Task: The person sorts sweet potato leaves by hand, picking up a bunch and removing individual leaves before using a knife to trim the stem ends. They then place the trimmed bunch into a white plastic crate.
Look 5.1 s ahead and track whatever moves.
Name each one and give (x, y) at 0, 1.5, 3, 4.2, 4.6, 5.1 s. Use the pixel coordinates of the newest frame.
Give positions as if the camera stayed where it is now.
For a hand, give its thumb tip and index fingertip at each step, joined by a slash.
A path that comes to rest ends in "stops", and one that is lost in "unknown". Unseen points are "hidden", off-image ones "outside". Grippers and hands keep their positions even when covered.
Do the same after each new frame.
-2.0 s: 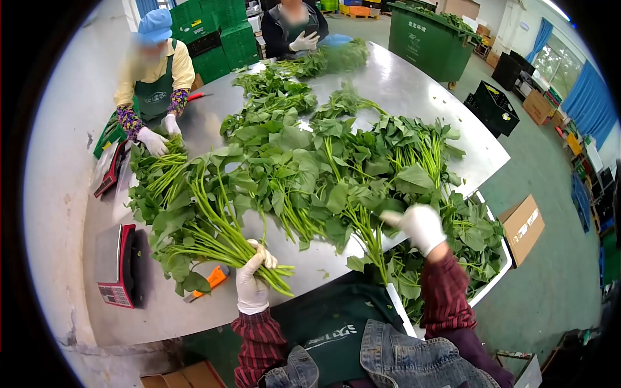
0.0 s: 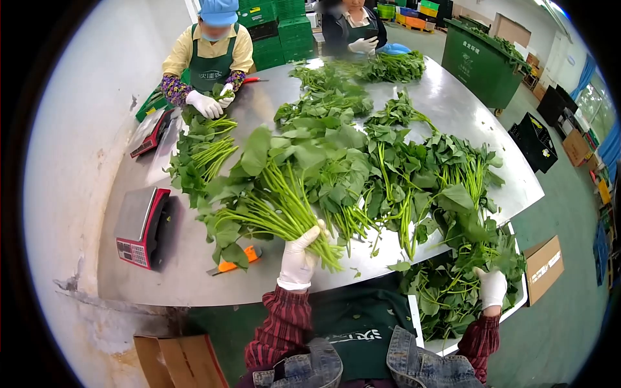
large bunch of sweet potato leaves: (274, 202) (328, 204) (352, 199) (261, 209) (265, 200) (262, 198)
left hand: (316, 229)/(313, 218) (362, 257)/(359, 246) (366, 267)/(367, 252) (314, 231)/(311, 224) (329, 226)/(326, 216) (324, 229)/(321, 220)
right hand: (476, 267)/(482, 269) (428, 209)/(431, 228) (403, 216)/(404, 216) (387, 211)/(384, 217) (351, 251)/(357, 246) (389, 251)/(386, 252)

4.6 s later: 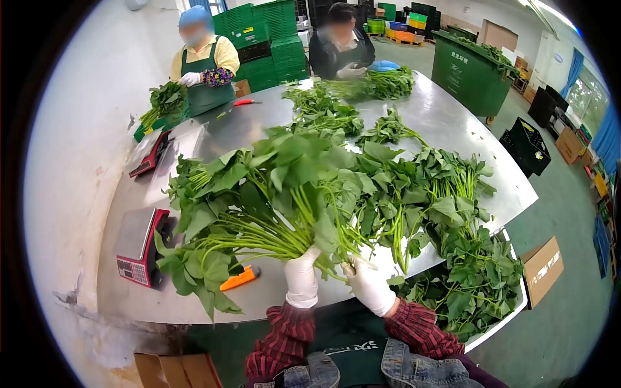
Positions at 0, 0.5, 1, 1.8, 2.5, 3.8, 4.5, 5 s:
large bunch of sweet potato leaves: (260, 221) (258, 220) (234, 217) (275, 205) (254, 190) (306, 201) (184, 307) (173, 313)
left hand: (321, 245)/(318, 235) (316, 248)/(313, 240) (298, 241)/(296, 236) (221, 207)/(222, 192) (240, 216)/(242, 205) (317, 280)/(320, 256) (172, 274)/(171, 274) (148, 280)/(152, 281)
right hand: (344, 268)/(349, 262) (380, 266)/(378, 267) (466, 282)/(448, 289) (444, 273)/(434, 283) (426, 275)/(419, 285) (335, 266)/(340, 254) (260, 254)/(274, 259) (239, 287)/(250, 281)

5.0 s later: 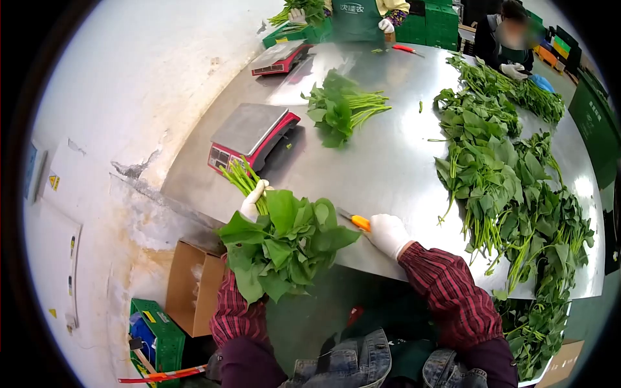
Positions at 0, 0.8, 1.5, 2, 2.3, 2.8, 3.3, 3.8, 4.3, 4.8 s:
large bunch of sweet potato leaves: (275, 231) (473, 338) (464, 333) (483, 335) (482, 259) (438, 217) (406, 197) (331, 172) (324, 77) (341, 106)
orange utility knife: (360, 222) (505, 370) (501, 367) (495, 369) (472, 363) (499, 364) (483, 312) (430, 250) (436, 247) (436, 247)
left hand: (260, 183)/(265, 186) (508, 337)/(509, 332) (508, 333)/(509, 326) (525, 328)/(526, 325) (501, 216)/(505, 224) (436, 220)/(453, 223) (374, 188)/(390, 191) (301, 136)/(303, 137) (374, 69)/(378, 65) (396, 115)/(402, 99)
right hand: (365, 231)/(378, 230) (507, 368)/(508, 371) (501, 365)/(497, 372) (496, 365)/(490, 373) (472, 361)/(470, 363) (497, 361)/(494, 364) (477, 314)/(484, 316) (420, 255)/(437, 248) (416, 260)/(425, 255) (414, 262)/(422, 254)

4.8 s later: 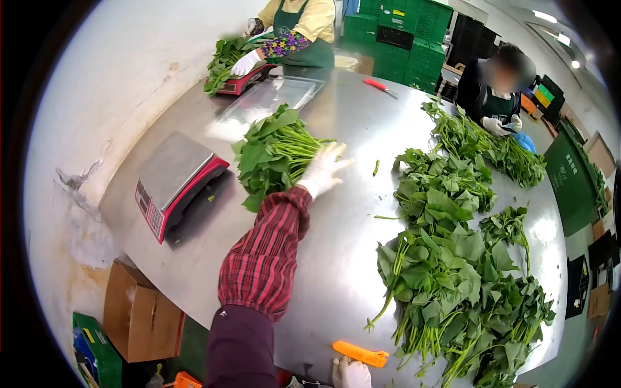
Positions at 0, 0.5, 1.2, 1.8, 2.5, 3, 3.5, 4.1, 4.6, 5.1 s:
orange utility knife: (360, 354) (369, 359) (229, 288) stops
small bunch of sweet potato leaves: hidden hidden hidden hidden hidden hidden hidden hidden (417, 299) (473, 303)
left hand: (341, 181)/(353, 162) (345, 358)/(356, 350) (279, 313)/(293, 299) (416, 323)/(427, 286) (385, 325)/(385, 303) (388, 298)/(392, 271) (382, 291)/(383, 272) (358, 299)/(344, 294) (362, 353)/(371, 344) (419, 367)/(426, 360)
right hand: (334, 364)/(343, 358) (337, 369)/(342, 376) outside (432, 386)/outside (435, 376)/(432, 378) (451, 342)/(453, 345) (398, 296)/(410, 297) (487, 347)/(483, 358) (394, 338)/(402, 343) (453, 372)/(441, 380)

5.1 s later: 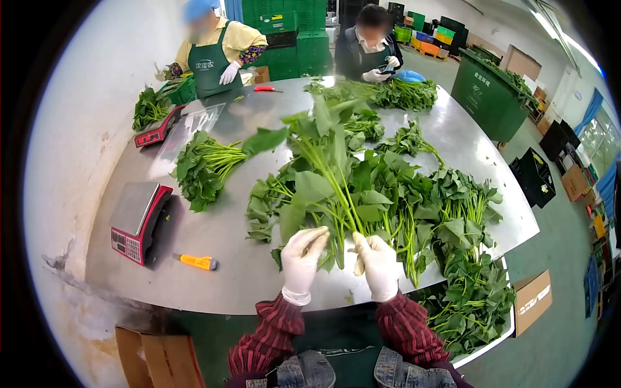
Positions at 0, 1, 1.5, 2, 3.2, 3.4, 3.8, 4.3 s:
small bunch of sweet potato leaves: (328, 175) (294, 220) (299, 225) (322, 215) (391, 256) (387, 251) (250, 258) (269, 252)
left hand: (322, 239)/(323, 231) (340, 261)/(347, 258) (342, 278)/(349, 276) (342, 262)/(356, 263) (381, 301)/(390, 312) (371, 298)/(378, 309) (283, 261)/(291, 262) (309, 257)/(314, 252)
right hand: (357, 236)/(356, 250) (468, 280)/(459, 292) (351, 291)/(362, 290) (359, 292)/(360, 294) (400, 286)/(402, 287) (439, 265)/(435, 271) (336, 261)/(351, 261) (388, 253)/(374, 262)

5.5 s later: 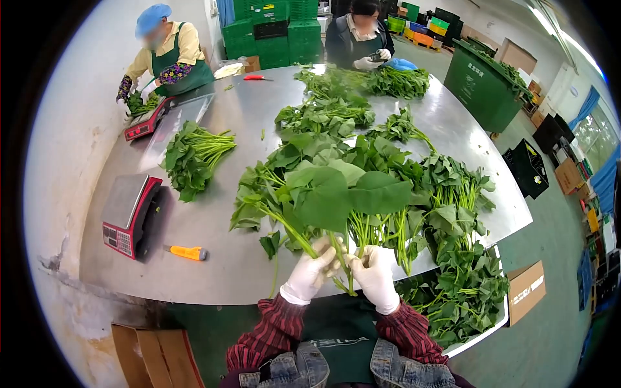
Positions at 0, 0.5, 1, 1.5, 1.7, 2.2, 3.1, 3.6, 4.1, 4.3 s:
small bunch of sweet potato leaves: (310, 218) (316, 231) (272, 213) (302, 212) (270, 219) (226, 238) (265, 231) (294, 218) (266, 217) (265, 215)
left hand: (334, 247)/(340, 242) (338, 259)/(341, 253) (295, 232)/(301, 229) (319, 244)/(327, 242) (286, 240)/(294, 235) (242, 238)/(251, 229) (306, 250)/(304, 245) (329, 243)/(330, 240) (283, 232)/(294, 231) (286, 235)/(297, 230)
right hand: (348, 257)/(356, 259) (347, 253)/(351, 254) (446, 285)/(438, 284) (399, 285)/(402, 286) (365, 265)/(378, 271) (384, 241)/(386, 246) (365, 249)/(367, 268) (337, 261)/(338, 264) (385, 222)/(374, 227) (385, 215)/(395, 230)

